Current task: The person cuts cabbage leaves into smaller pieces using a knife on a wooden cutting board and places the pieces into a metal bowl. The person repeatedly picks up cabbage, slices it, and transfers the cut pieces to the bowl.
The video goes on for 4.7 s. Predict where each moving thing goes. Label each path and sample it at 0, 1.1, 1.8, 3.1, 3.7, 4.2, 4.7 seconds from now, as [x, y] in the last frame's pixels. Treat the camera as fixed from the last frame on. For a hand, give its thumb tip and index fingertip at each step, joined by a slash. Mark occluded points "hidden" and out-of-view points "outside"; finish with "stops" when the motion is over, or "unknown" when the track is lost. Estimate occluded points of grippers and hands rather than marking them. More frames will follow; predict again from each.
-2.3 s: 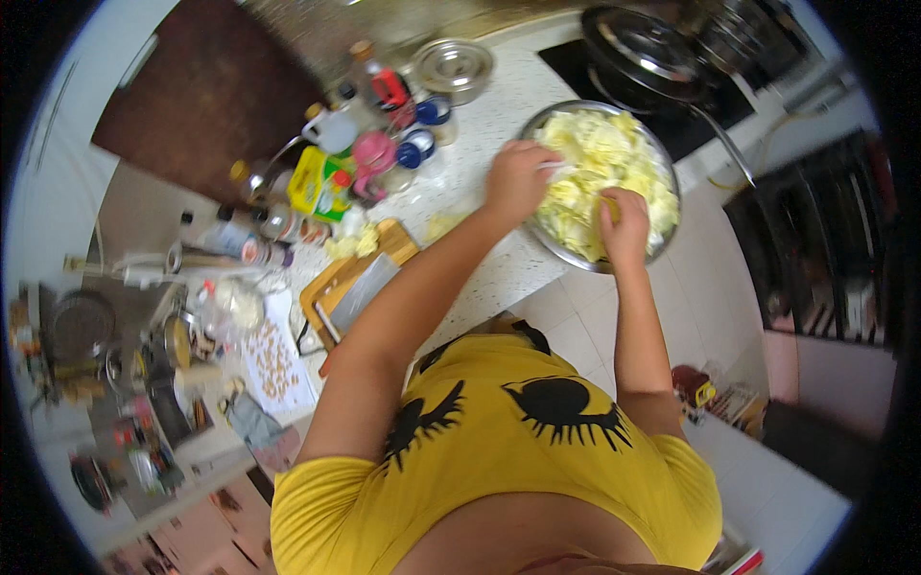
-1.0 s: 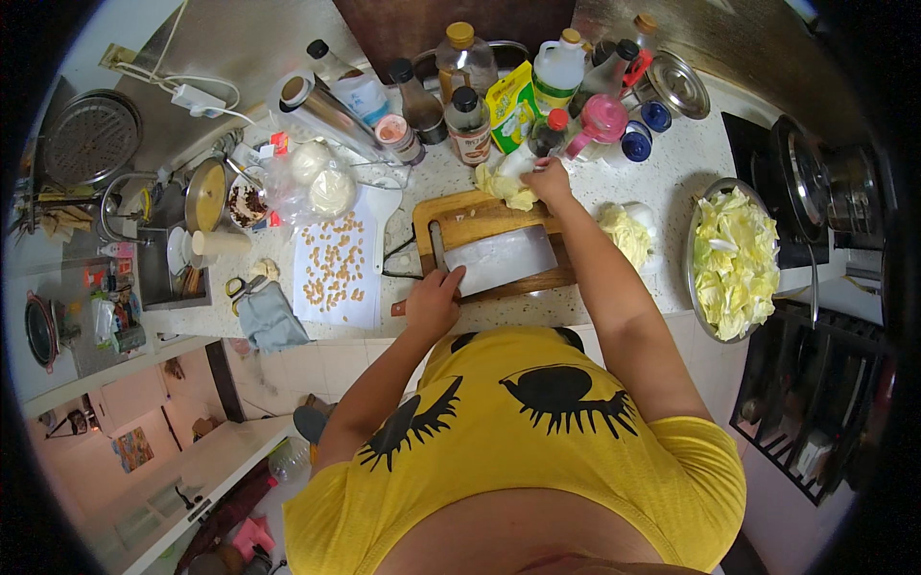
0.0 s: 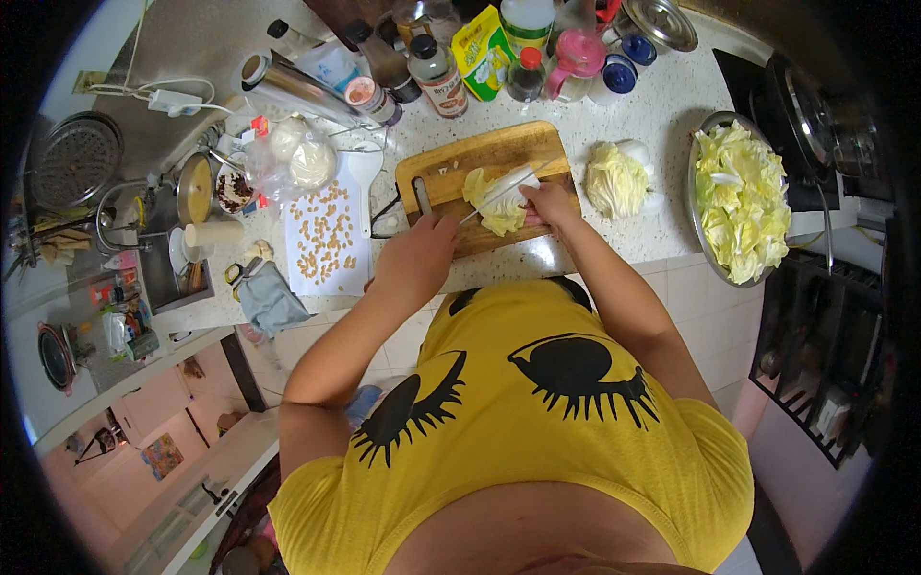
steel cleaver with wooden handle: [482, 206] [508, 187] [487, 195] [469, 195] stops
left hand: [446, 245]/[445, 227] [454, 224]/[456, 212] [428, 239]/[430, 226] [414, 254]/[420, 235] [425, 254]/[426, 238] [427, 252]/[427, 237] [442, 247]/[431, 234]
right hand: [517, 186]/[520, 197] [512, 186]/[516, 203] [514, 180]/[525, 183] [515, 158]/[515, 159] [524, 152]/[521, 155] [507, 186]/[515, 178] [505, 188]/[511, 173]

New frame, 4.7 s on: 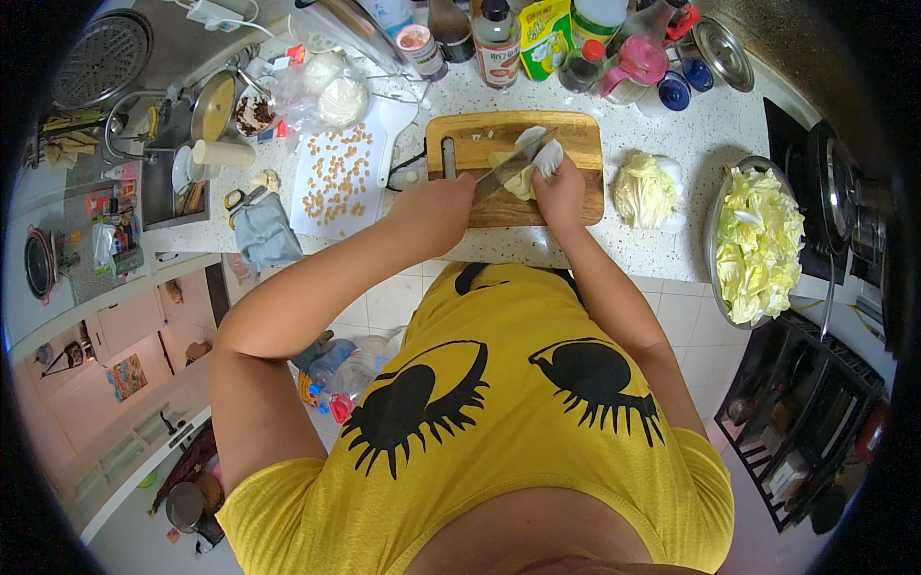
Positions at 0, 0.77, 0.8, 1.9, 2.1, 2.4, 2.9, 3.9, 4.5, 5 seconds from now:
steel cleaver with wooden handle: [508, 168] [545, 146] [546, 146] [471, 208] [490, 191] [506, 181] [515, 189] [491, 185] [439, 203] [462, 197]
pale cabbage leaf: [532, 164] [552, 150] [552, 150] [595, 168] [601, 166] [612, 163] [639, 174] [561, 211] [508, 177] [522, 168]
cabbage leaf half with white stem: hidden hidden hidden hidden hidden hidden [570, 164] [548, 129] stops
left hand: [462, 211]/[454, 196] [520, 203]/[503, 198] [521, 202]/[504, 196] [427, 245]/[443, 224] [446, 225]/[460, 204] [477, 197]/[485, 168] [544, 161]/[553, 142] [442, 214]/[454, 193] [407, 263]/[403, 241] [420, 251]/[420, 230]
right hand: [535, 170]/[544, 157] [552, 163]/[564, 156] [552, 163]/[564, 156] [610, 158]/[615, 150] [617, 153]/[622, 144] [629, 152]/[632, 142] [653, 159]/[657, 149] [557, 219]/[556, 189] [518, 186]/[512, 159] [517, 200]/[513, 183]

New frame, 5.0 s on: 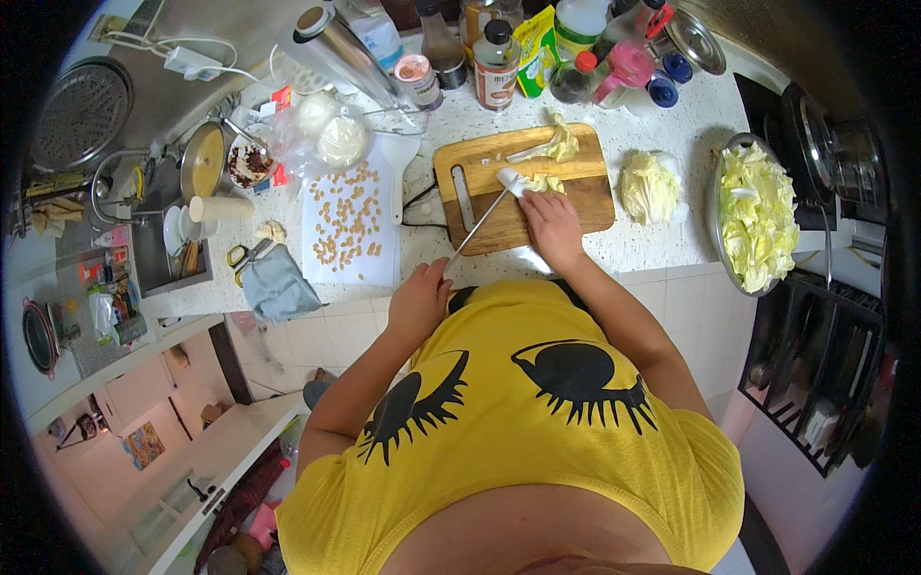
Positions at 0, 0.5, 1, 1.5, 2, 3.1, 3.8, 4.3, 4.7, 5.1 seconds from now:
steel cleaver with wooden handle: [479, 223] [485, 221] [495, 215] [482, 211] [490, 223] [515, 222] [542, 199] [521, 212] [533, 214] [532, 213]
pale cabbage leaf: [532, 185] [536, 185] [538, 183] [554, 198] [532, 213] [543, 196] [560, 193] [598, 174] [613, 176] [560, 205]
left hand: [447, 283]/[443, 262] [449, 276]/[446, 255] [457, 263]/[457, 244] [455, 269]/[450, 252] [457, 282]/[452, 263] [488, 278]/[481, 258] [523, 262]/[511, 253] [485, 276]/[481, 248] [493, 246]/[502, 227] [536, 195]/[534, 177]
right hand: [532, 217]/[526, 201] [528, 215]/[525, 202] [531, 213]/[528, 203] [559, 206]/[561, 192] [544, 201]/[547, 193] [548, 196]/[554, 186] [558, 198]/[564, 188] [614, 172]/[618, 164] [635, 177]/[641, 164] [579, 201]/[585, 184]

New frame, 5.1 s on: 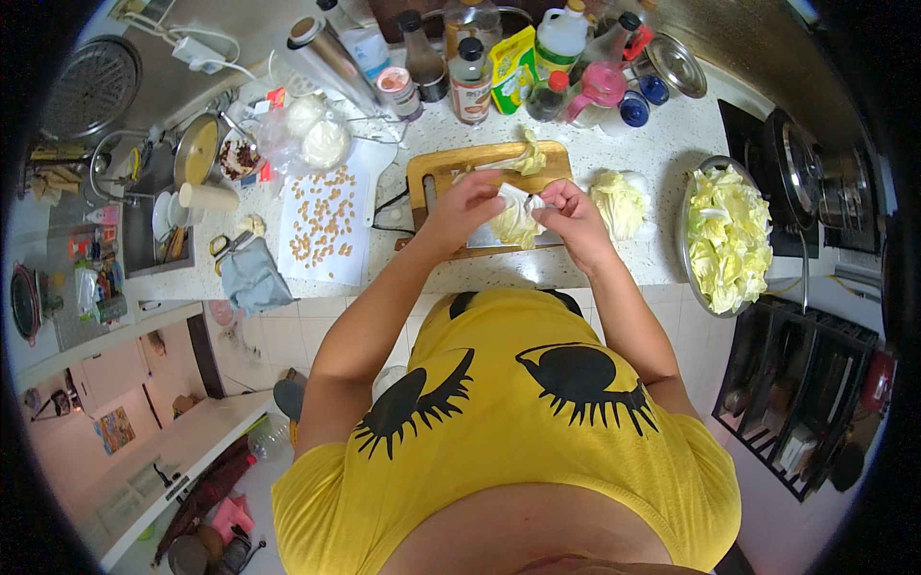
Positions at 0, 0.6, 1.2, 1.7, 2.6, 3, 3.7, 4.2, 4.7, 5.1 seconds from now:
steel cleaver with wooden handle: [481, 237] [481, 237] [481, 237] [481, 237] [481, 237] [481, 237] [483, 241] [434, 220] [480, 219] [475, 218]
pale cabbage leaf: [518, 216] [556, 211] [540, 236] [588, 235] [746, 235] hidden hidden hidden hidden hidden
cabbage leaf half with white stem: [525, 158] [525, 158] [525, 158] [525, 158] [525, 158] [525, 158] [512, 180] [507, 193] [506, 202] [502, 203]
left hand: [495, 205]/[496, 188] [442, 194]/[437, 186] [469, 194]/[452, 180] [603, 214]/[595, 203] [472, 200]/[471, 191] [462, 216]/[456, 194] [427, 277]/[426, 260] [420, 303]/[412, 291] [456, 285]/[446, 257] [456, 278]/[447, 252]
right hand: [536, 212]/[543, 196] [573, 195]/[579, 189] [551, 217]/[552, 210] [614, 204]/[585, 196] [750, 215]/[770, 222] [560, 198]/[556, 170] [521, 191]/[529, 187] [522, 184]/[524, 180] [520, 203]/[522, 207] [518, 203]/[518, 205]

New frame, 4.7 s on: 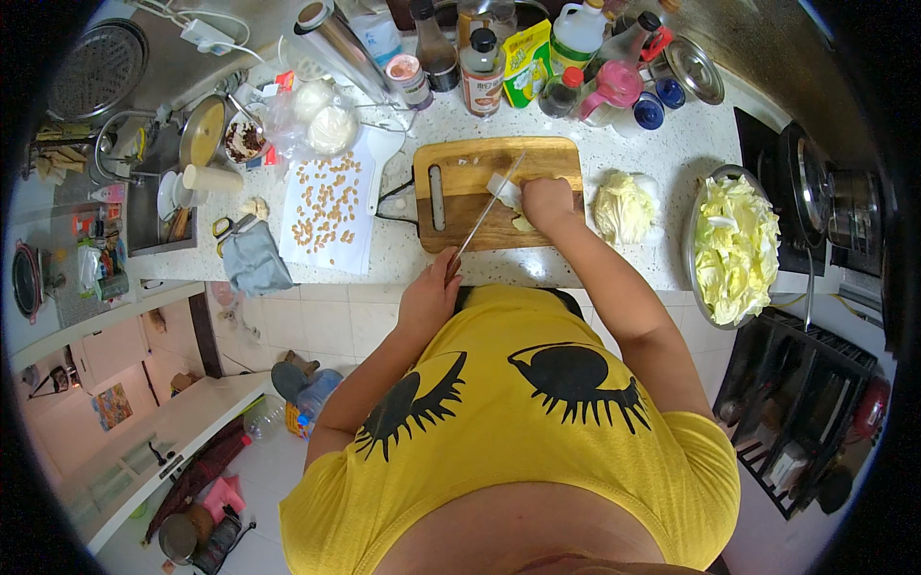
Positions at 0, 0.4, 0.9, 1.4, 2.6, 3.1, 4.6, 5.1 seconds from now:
steel cleaver with wooden handle: [486, 213] [482, 211] [479, 184] [517, 195] [516, 198] [483, 191] [540, 191] [540, 191]
cabbage leaf half with white stem: [514, 197] [510, 198] [522, 205] [526, 192] [515, 186] [570, 180] [586, 210] [583, 213]
small cabbage stem pieces: hidden hidden hidden hidden hidden hidden [495, 187] [478, 165]
left hand: [458, 278]/[449, 250] [458, 271]/[451, 245] [463, 248]/[453, 225] [461, 274]/[457, 246] [474, 268]/[465, 240] [441, 261]/[439, 234] [501, 187]/[505, 176] [491, 175]/[484, 147]
right hand: [528, 198]/[529, 202] [526, 198]/[526, 201] [534, 199]/[538, 196] [531, 189]/[540, 187] [530, 192]/[538, 189] [582, 174]/[589, 178] [600, 201]/[611, 202] [595, 211]/[600, 199]

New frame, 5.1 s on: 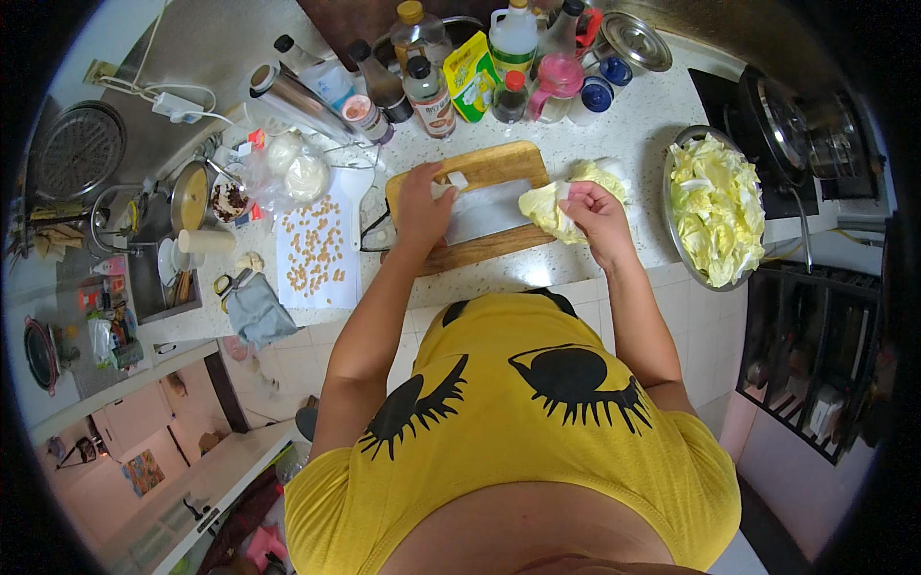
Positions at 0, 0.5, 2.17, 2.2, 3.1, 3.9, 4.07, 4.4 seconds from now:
cabbage leaf half with white stem: [548, 208] [507, 224] [464, 221] [462, 220] [527, 227] [713, 182] hidden hidden
small cabbage stem pieces: [445, 185] [441, 186] [441, 186] [441, 186] [471, 182] [654, 160] [710, 165] [705, 223]
left hand: [457, 192]/[445, 167] [507, 218]/[499, 207] [456, 214]/[450, 205] [450, 212]/[444, 202] [458, 188]/[460, 178] [640, 168]/[650, 149] [693, 167]/[708, 156] [685, 220]/[701, 212]
right hand: [560, 204]/[563, 191] [510, 237]/[516, 210] [463, 213]/[471, 195] [465, 211]/[472, 195] [535, 225]/[541, 217] [704, 181]/[713, 170] [722, 199]/[740, 181] [743, 254]/[758, 241]

